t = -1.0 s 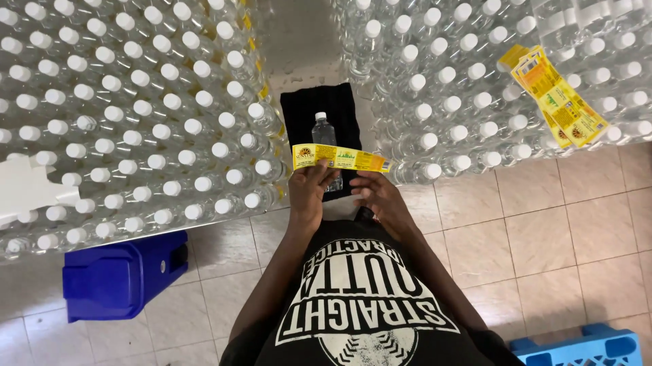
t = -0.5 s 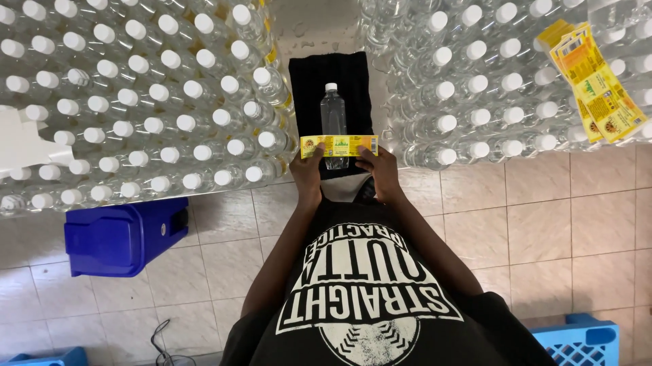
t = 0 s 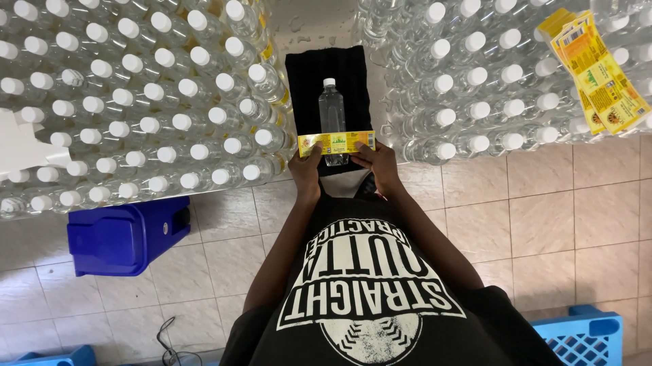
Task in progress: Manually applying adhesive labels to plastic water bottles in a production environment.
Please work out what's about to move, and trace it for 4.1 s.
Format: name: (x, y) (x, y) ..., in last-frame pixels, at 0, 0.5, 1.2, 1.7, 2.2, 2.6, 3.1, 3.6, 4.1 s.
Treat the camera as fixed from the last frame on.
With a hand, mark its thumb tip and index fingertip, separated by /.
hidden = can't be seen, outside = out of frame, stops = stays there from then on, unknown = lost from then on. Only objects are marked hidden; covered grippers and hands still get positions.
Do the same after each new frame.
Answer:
clear plastic water bottle: (333, 123) (333, 123) (340, 121) (331, 136) (337, 137) (354, 156) (418, 138) (378, 182) (343, 210)
yellow adhesive label: (336, 142) (336, 144) (340, 136) (361, 149) (356, 161) (371, 176) (375, 146) (340, 158) (315, 179)
left hand: (323, 140)/(314, 140) (323, 141)/(315, 141) (331, 140)/(327, 142) (327, 107)/(298, 94) (345, 112)/(310, 96) (370, 136)/(338, 104) (398, 169)/(373, 116) (361, 173)/(341, 137) (337, 202)/(328, 154)
right hand: (356, 141)/(359, 141) (355, 143)/(358, 142) (348, 136)/(360, 132) (357, 170)/(390, 118) (345, 164)/(367, 121) (368, 173)/(365, 135) (393, 149)/(432, 104) (356, 198)/(384, 142) (345, 222)/(345, 184)

